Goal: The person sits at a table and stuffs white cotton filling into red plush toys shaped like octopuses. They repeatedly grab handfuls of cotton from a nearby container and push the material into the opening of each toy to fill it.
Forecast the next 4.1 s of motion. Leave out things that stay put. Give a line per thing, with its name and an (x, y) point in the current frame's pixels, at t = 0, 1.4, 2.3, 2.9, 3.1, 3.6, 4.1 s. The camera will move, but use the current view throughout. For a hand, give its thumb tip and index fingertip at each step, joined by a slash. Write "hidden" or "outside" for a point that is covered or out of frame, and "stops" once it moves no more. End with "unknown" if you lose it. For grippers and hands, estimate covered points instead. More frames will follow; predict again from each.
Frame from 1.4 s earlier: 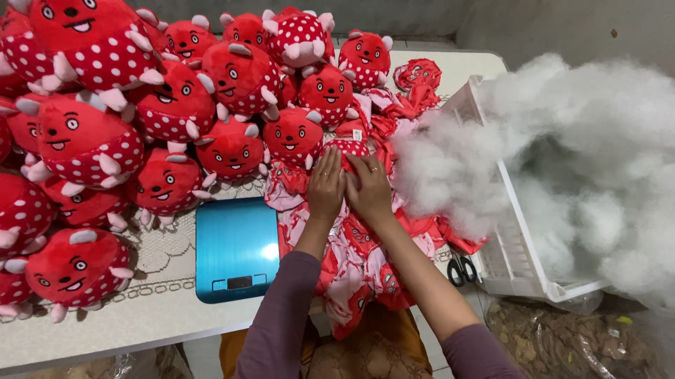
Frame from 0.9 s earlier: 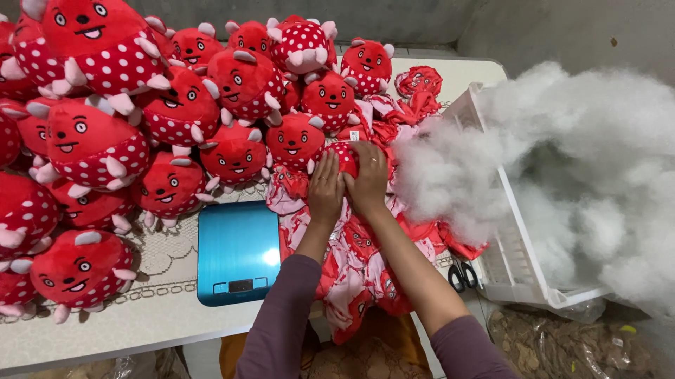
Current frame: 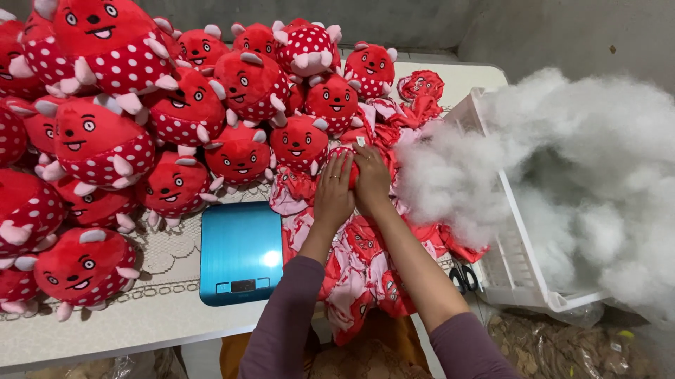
left hand: (344, 190)/(352, 155) (340, 184)/(351, 155) (340, 179)/(347, 156) (341, 181)/(342, 154) (340, 178)/(342, 156) (346, 179)/(344, 155) (352, 180)/(354, 174)
right hand: (358, 162)/(350, 156) (354, 187)/(350, 145) (357, 191)/(365, 156) (362, 178)/(354, 156) (351, 178)/(354, 152) (365, 178)/(355, 160) (351, 178)/(356, 159)

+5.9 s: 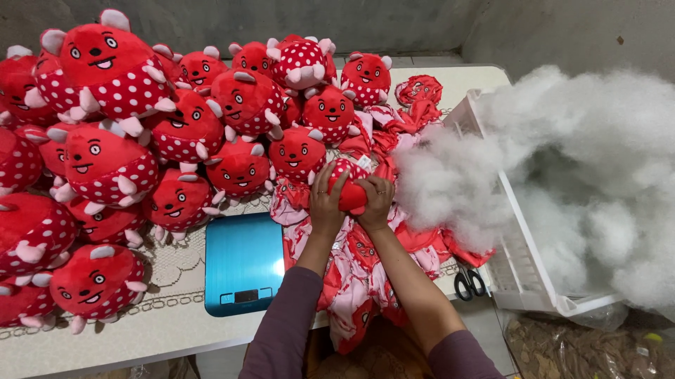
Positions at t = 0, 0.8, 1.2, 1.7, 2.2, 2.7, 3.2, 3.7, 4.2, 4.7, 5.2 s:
left hand: (340, 187)/(347, 169) (345, 188)/(355, 179) (345, 189)/(356, 183) (344, 188)/(353, 182) (347, 192)/(349, 176) (351, 190)/(350, 182) (343, 189)/(349, 186) (337, 188)/(349, 181) (338, 188)/(349, 183) (352, 189)/(358, 179) (346, 186)/(349, 172)
right hand: (347, 196)/(356, 179) (356, 184)/(360, 178) (360, 185)/(360, 185) (354, 184)/(358, 180) (350, 186)/(353, 177) (352, 186)/(363, 174) (348, 186)/(356, 177) (346, 190)/(354, 177) (344, 193)/(357, 184) (344, 193)/(361, 182) (345, 206)/(358, 182)

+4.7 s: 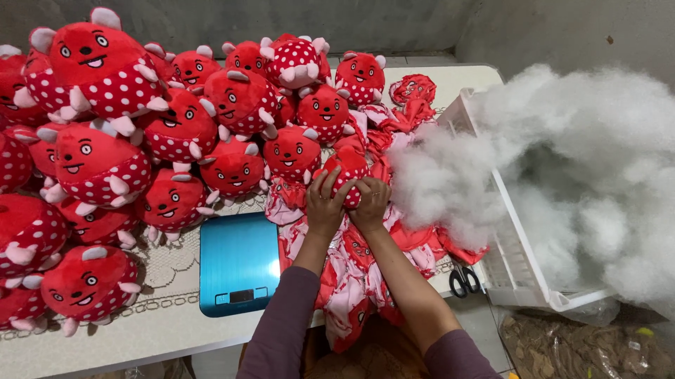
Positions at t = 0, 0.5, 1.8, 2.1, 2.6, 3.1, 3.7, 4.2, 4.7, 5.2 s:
left hand: (348, 188)/(354, 178) (342, 185)/(345, 171) (343, 196)/(353, 174) (331, 191)/(340, 182) (345, 191)/(342, 179) (339, 187)/(342, 180) (332, 187)/(345, 177) (337, 186)/(347, 176) (346, 188)/(346, 174) (338, 189)/(342, 170)
right hand: (339, 192)/(356, 181) (341, 205)/(353, 181) (354, 188)/(356, 175) (348, 188)/(355, 177) (339, 198)/(358, 177) (350, 188)/(350, 181) (348, 189)/(356, 183) (341, 195)/(357, 185) (350, 193)/(357, 181) (364, 190)/(357, 188)

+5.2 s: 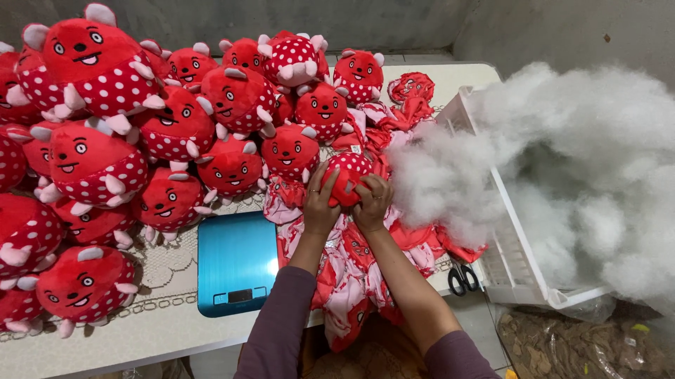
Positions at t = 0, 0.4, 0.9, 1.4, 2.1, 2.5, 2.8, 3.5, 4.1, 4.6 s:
left hand: (336, 187)/(339, 168) (341, 184)/(346, 170) (338, 184)/(347, 170) (341, 183)/(347, 172) (342, 184)/(346, 164) (343, 185)/(345, 165) (344, 192)/(352, 168) (385, 181)/(393, 151) (391, 179)/(388, 168) (389, 179)/(391, 174)
right hand: (362, 189)/(355, 187) (355, 185)/(347, 181) (359, 190)/(349, 184) (342, 190)/(348, 182) (347, 184)/(350, 165) (345, 185)/(347, 165) (351, 193)/(351, 169) (389, 179)/(388, 172) (398, 173)/(393, 164) (402, 190)/(402, 150)

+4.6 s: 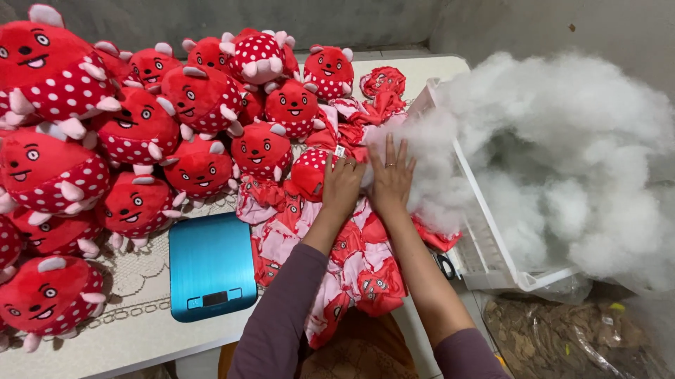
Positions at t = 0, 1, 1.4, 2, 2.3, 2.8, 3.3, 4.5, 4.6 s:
small white cotton tuft: (366, 175) (367, 178) (344, 178) (319, 175) (318, 188) hidden hidden hidden hidden
left hand: (360, 174)/(363, 168) (363, 164)/(354, 163) (339, 173)/(331, 158) (312, 180)/(306, 156) (311, 179)/(306, 157) (313, 179)/(308, 161) (312, 180)/(306, 161) (317, 183)/(314, 164) (318, 183)/(316, 164)
right hand: (374, 184)/(371, 144) (383, 164)/(380, 159) (341, 180)/(336, 158) (317, 188)/(308, 173) (322, 186)/(319, 178) (320, 169)/(311, 147) (320, 204)/(317, 196) (328, 180)/(320, 167) (326, 176)/(322, 165)

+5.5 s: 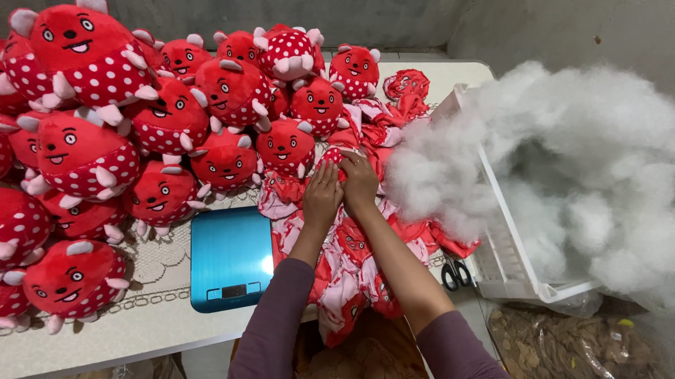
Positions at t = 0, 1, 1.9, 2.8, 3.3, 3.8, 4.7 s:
large white cotton clump: (436, 177) (443, 174) (432, 177) (440, 185) (446, 189) stops
left hand: (337, 181)/(337, 166) (389, 190)/(397, 154) (379, 170)/(385, 139) (378, 169)/(385, 160) (381, 169)/(383, 166) (395, 167)/(410, 148) (388, 169)/(386, 169)
right hand: (345, 173)/(339, 165) (398, 179)/(396, 159) (379, 190)/(382, 174) (387, 197)/(389, 149) (394, 165)/(392, 160) (398, 163)/(400, 150) (396, 165)/(405, 158)

